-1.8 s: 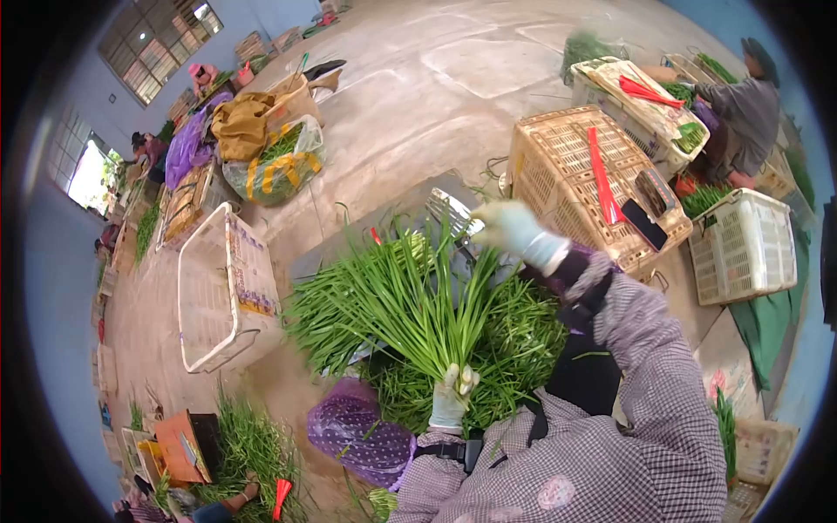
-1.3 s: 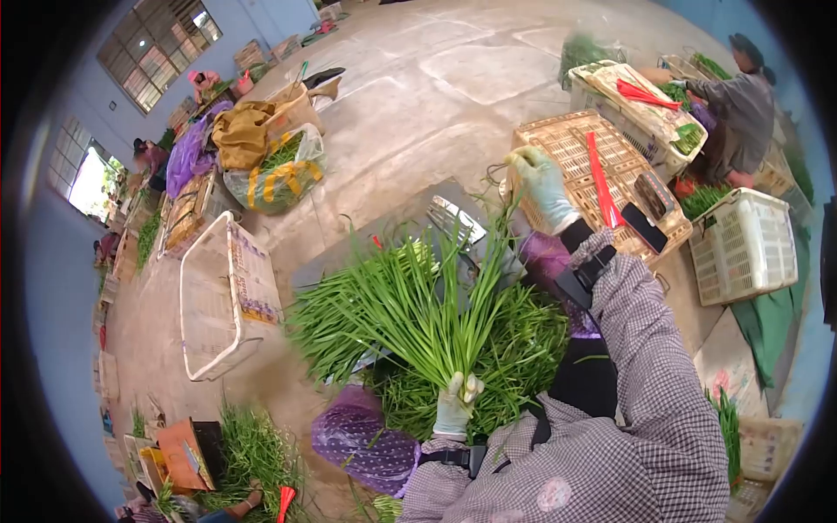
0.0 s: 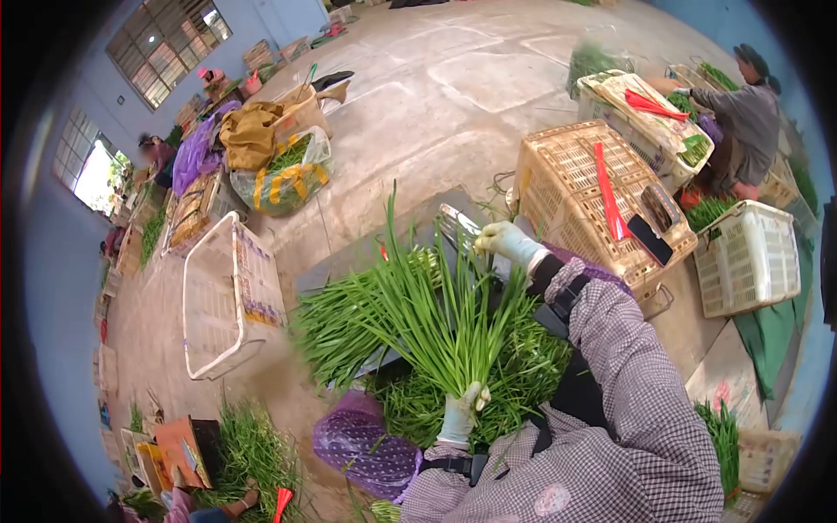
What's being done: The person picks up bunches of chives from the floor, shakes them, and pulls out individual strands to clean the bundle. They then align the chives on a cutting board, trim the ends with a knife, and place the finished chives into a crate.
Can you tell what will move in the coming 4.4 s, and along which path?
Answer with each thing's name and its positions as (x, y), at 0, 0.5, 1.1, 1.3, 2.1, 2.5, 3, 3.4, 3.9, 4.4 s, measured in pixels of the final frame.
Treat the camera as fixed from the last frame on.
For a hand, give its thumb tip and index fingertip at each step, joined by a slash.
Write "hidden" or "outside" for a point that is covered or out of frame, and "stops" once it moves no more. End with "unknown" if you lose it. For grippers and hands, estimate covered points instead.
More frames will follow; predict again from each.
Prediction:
bunch of green chives: (445, 327) (447, 331) (438, 329) (441, 329) (368, 305) (331, 330) (282, 340) (326, 338) (454, 313) (454, 322)
left hand: (478, 382)/(480, 383) (470, 381)/(470, 372) (472, 379)/(474, 376) (471, 378)/(474, 378) (388, 385)/(404, 377) (351, 387)/(364, 376) (321, 405)/(324, 384) (361, 380)/(372, 384) (481, 398)/(446, 375) (475, 387)/(478, 381)
right hand: (475, 246)/(479, 249) (525, 179)/(521, 186) (477, 325)/(479, 331) (483, 312)/(485, 319) (473, 307)/(472, 294) (510, 340)/(518, 336) (489, 256)/(494, 258) (495, 377)/(497, 366) (463, 381)/(460, 368) (472, 367)/(474, 363)

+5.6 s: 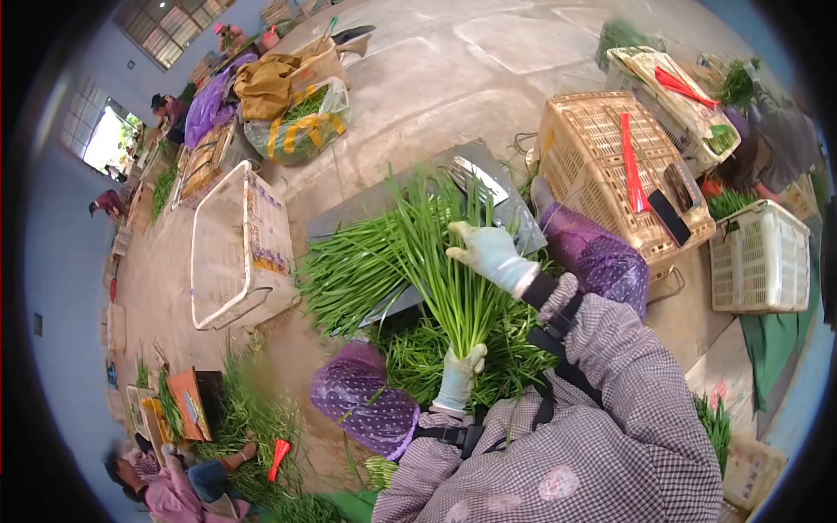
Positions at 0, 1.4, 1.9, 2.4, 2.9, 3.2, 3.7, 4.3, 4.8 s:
bunch of green chives: (451, 277) (443, 274) (448, 274) (448, 272) (462, 263) (466, 279) (306, 248) (276, 276) (392, 270)
left hand: (481, 345)/(477, 339) (453, 335)/(475, 334) (454, 337)/(476, 339) (475, 344)/(481, 347) (488, 347)/(480, 335) (480, 360)/(476, 347) (359, 373)/(345, 320) (313, 368)/(322, 331) (401, 333)/(415, 311)
right hand: (452, 249)/(458, 237) (475, 313)/(475, 302) (485, 274)/(488, 278) (539, 313)/(548, 307) (478, 294)/(472, 286) (580, 186)/(576, 184) (608, 201)/(606, 190) (478, 343)/(477, 314) (463, 331)/(461, 334)

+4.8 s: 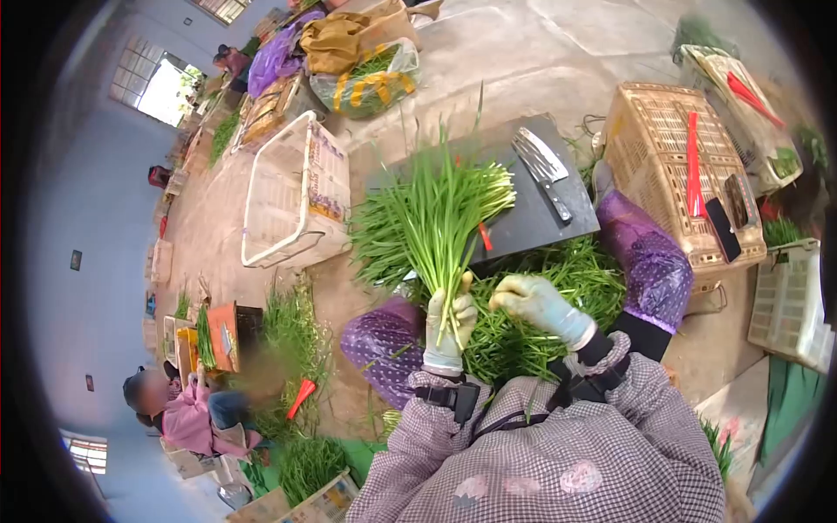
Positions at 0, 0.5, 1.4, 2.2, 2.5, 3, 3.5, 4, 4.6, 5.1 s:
bunch of green chives: (441, 229) (440, 226) (383, 233) (572, 125) (626, 116) (445, 154) (390, 221) (417, 213) hidden hidden
left hand: (438, 291)/(456, 272) (450, 295)/(472, 278) (379, 311)/(405, 276) (536, 291)/(542, 247) (539, 212)/(501, 148) (477, 178)/(470, 162) (387, 213)/(390, 195) (306, 221)/(291, 223) (473, 199)/(453, 170) (475, 212)/(445, 175)
right hand: (498, 300)/(496, 302) (543, 293)/(540, 283) (528, 312)/(532, 298) (522, 169)/(507, 142) (510, 162)/(527, 110) (485, 151)/(485, 114) (476, 222)/(455, 198) (474, 176)/(472, 175) (501, 139)/(505, 129) (458, 178)/(459, 171)

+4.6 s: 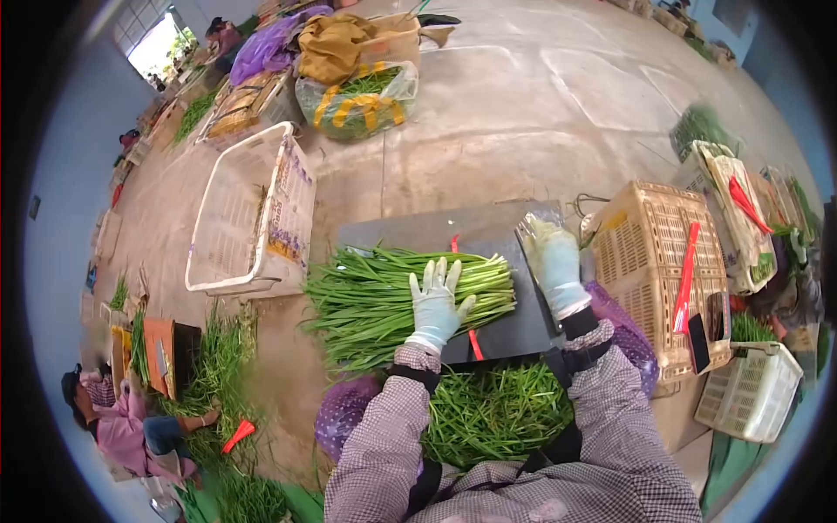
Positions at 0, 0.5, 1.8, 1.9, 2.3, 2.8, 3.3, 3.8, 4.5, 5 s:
bunch of green chives: hidden hidden (352, 492) (353, 502) outside (344, 517) outside (352, 508) (261, 504) (269, 518)
left hand: (472, 299)/(456, 262) (472, 313)/(447, 267) (367, 487)/(348, 505) (360, 494)/(349, 508) outside outside/(338, 515) outside/(355, 521) (351, 518)/(348, 514) (349, 497)/(343, 502) outside/(325, 522)
right hand: (523, 243)/(530, 233) (460, 272)/(461, 261) (321, 518)/(306, 516) (317, 518)/(303, 516) outside/(340, 511) outside/(340, 509) outside/(336, 521) (348, 515)/(341, 504) (254, 501)/(249, 494) outside

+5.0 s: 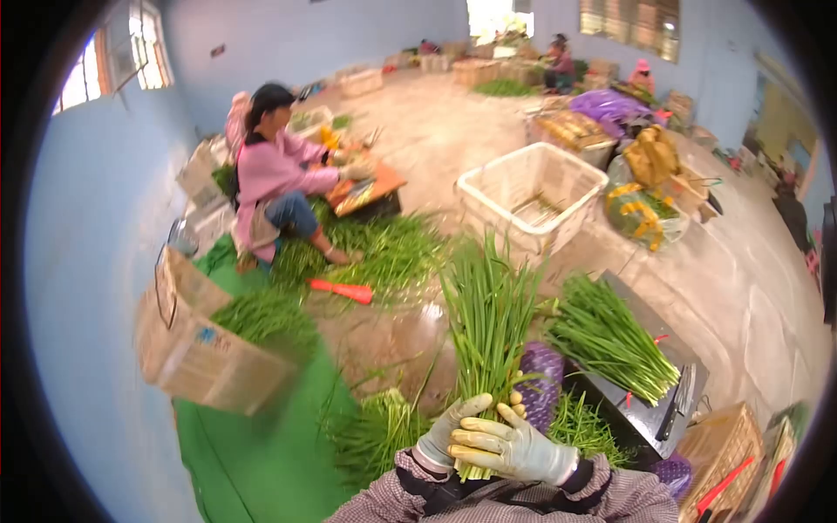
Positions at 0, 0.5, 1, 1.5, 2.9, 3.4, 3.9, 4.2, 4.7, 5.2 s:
bunch of green chives: (488, 346) (650, 351) (690, 424) (691, 458) (670, 417) (617, 392) (548, 360) (571, 370) (547, 372) (522, 353)
left hand: (478, 398)/(514, 393) (625, 430)/(632, 401) (630, 459)/(647, 436) (591, 450)/(606, 423) (651, 458)/(679, 426) (625, 323)/(625, 331) (518, 295)/(528, 303) (545, 317)/(549, 320) (491, 331)/(501, 336) (457, 324)/(470, 318)
right hand: (484, 461)/(453, 449) (632, 448)/(659, 414) (717, 439)/(714, 413) (720, 440)/(714, 430) (682, 427)/(713, 398) (635, 466)/(629, 427) (625, 471)/(621, 471) (610, 434)/(607, 421) (664, 447)/(653, 445) (561, 443)/(564, 421)

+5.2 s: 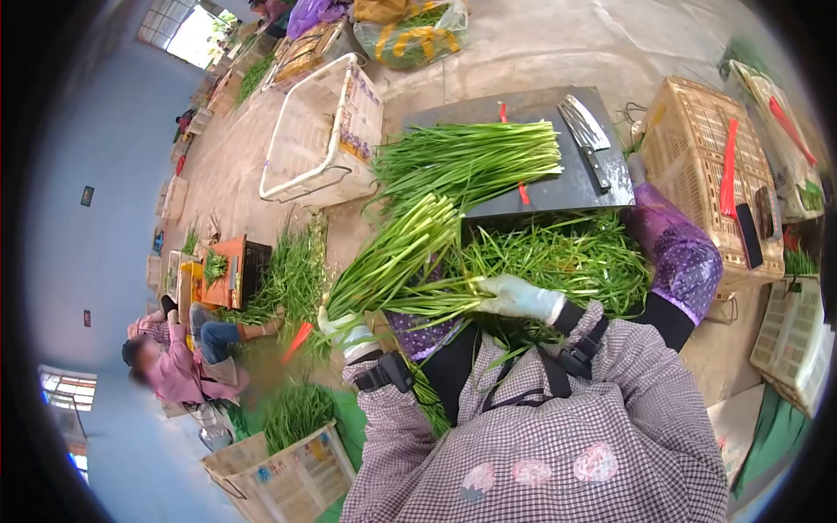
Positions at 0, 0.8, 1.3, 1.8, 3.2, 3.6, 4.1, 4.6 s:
bunch of green chives: (390, 264) (382, 268) (407, 298) (452, 252) (417, 276) (414, 276) (409, 279) (366, 315)
single chive stalk: hidden hidden (586, 195) (505, 185) (432, 230) (413, 233) (428, 215) hidden
left hand: (319, 306)/(323, 292) (318, 296)/(345, 292) (293, 253)/(304, 247) (414, 187)/(429, 158) (357, 235)/(357, 224) (341, 241)/(340, 230) (341, 239)/(342, 228) (281, 302)/(284, 312)
right hand: (473, 311)/(461, 286) (623, 269)/(616, 263) (657, 182)/(652, 187) (575, 210)/(570, 213) (523, 253)/(521, 220) (558, 280)/(567, 269) (512, 204)/(513, 197) (542, 116)/(530, 101)

